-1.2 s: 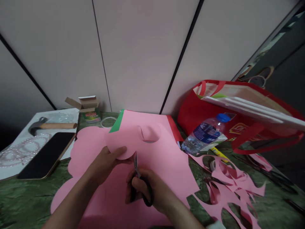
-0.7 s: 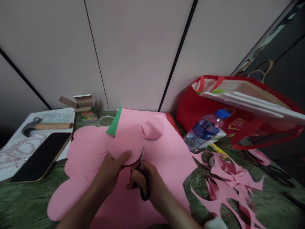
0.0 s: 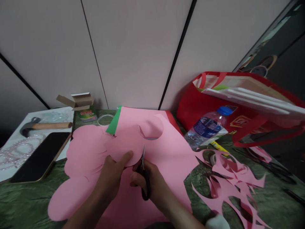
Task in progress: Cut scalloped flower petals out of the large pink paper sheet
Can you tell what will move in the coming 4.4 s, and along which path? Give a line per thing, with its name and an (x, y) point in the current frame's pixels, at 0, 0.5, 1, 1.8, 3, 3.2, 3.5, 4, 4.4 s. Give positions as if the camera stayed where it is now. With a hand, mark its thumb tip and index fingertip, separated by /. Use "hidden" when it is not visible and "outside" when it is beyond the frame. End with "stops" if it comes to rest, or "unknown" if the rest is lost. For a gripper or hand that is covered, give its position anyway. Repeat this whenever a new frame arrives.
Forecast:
right hand: (131, 173)/(135, 173) (133, 169)/(133, 172) (133, 168)/(134, 173) stops

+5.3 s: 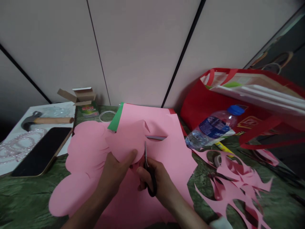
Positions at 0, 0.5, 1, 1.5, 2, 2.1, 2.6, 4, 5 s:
large pink paper sheet: (158, 170) (158, 170) (158, 170) (158, 171) (156, 176) (156, 176) (155, 176) (154, 177) (153, 178)
left hand: (137, 150)/(134, 154) (137, 149)/(133, 157) (136, 149)/(132, 158) (137, 148)/(134, 159) (141, 155)/(139, 168) (140, 155)/(138, 168) (140, 155)/(137, 169) (137, 153)/(130, 172) (137, 149)/(133, 170)

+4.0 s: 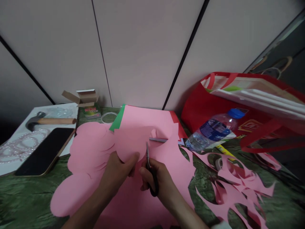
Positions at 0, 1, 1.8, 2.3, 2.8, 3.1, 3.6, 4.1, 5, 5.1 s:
large pink paper sheet: (155, 178) (155, 179) (153, 180) (152, 181) (152, 181) (151, 181) (151, 181) (152, 181) (145, 188) (145, 188)
left hand: (139, 154)/(132, 173) (138, 150)/(135, 171) (143, 157)/(138, 173) (142, 156)/(134, 175) (141, 156)/(133, 174) (140, 155)/(133, 174) (138, 154)/(133, 173) (139, 153)/(138, 170) (143, 157)/(144, 169) (144, 157)/(143, 169)

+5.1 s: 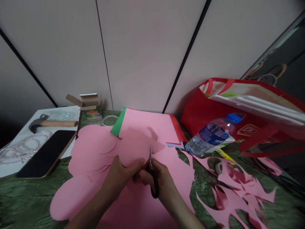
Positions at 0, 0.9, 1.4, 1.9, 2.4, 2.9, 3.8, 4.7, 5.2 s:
left hand: (145, 160)/(144, 172) (143, 159)/(138, 178) (141, 158)/(136, 177) (141, 157)/(138, 177) (141, 158)/(135, 177) stops

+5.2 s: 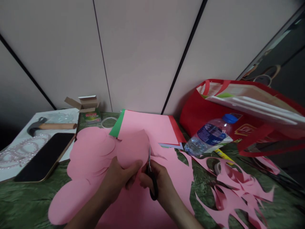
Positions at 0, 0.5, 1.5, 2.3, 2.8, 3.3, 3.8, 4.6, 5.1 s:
left hand: (141, 161)/(134, 181) (140, 161)/(132, 181) (139, 157)/(131, 179) (141, 161)/(130, 179) (139, 161)/(128, 173) (137, 158)/(131, 178) (139, 157)/(130, 180) (142, 162)/(136, 180) (141, 162)/(133, 181)

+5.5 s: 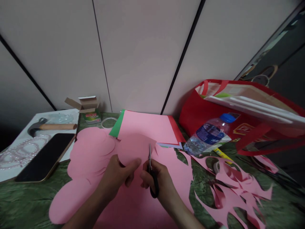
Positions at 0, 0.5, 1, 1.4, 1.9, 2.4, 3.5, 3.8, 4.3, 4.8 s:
left hand: (139, 160)/(131, 179) (138, 158)/(129, 178) (138, 157)/(132, 176) (138, 156)/(133, 171) (141, 161)/(138, 177) (141, 161)/(137, 176) (138, 158)/(130, 177) (138, 155)/(135, 173) (142, 160)/(135, 179) (141, 159)/(133, 179)
right hand: (139, 171)/(145, 175) (139, 172)/(145, 175) (140, 171)/(144, 175) (139, 171)/(144, 175) (136, 174)/(141, 175) (136, 173)/(143, 174) (138, 172)/(144, 175) (138, 172)/(143, 176) (136, 173)/(141, 169) (137, 172)/(142, 170)

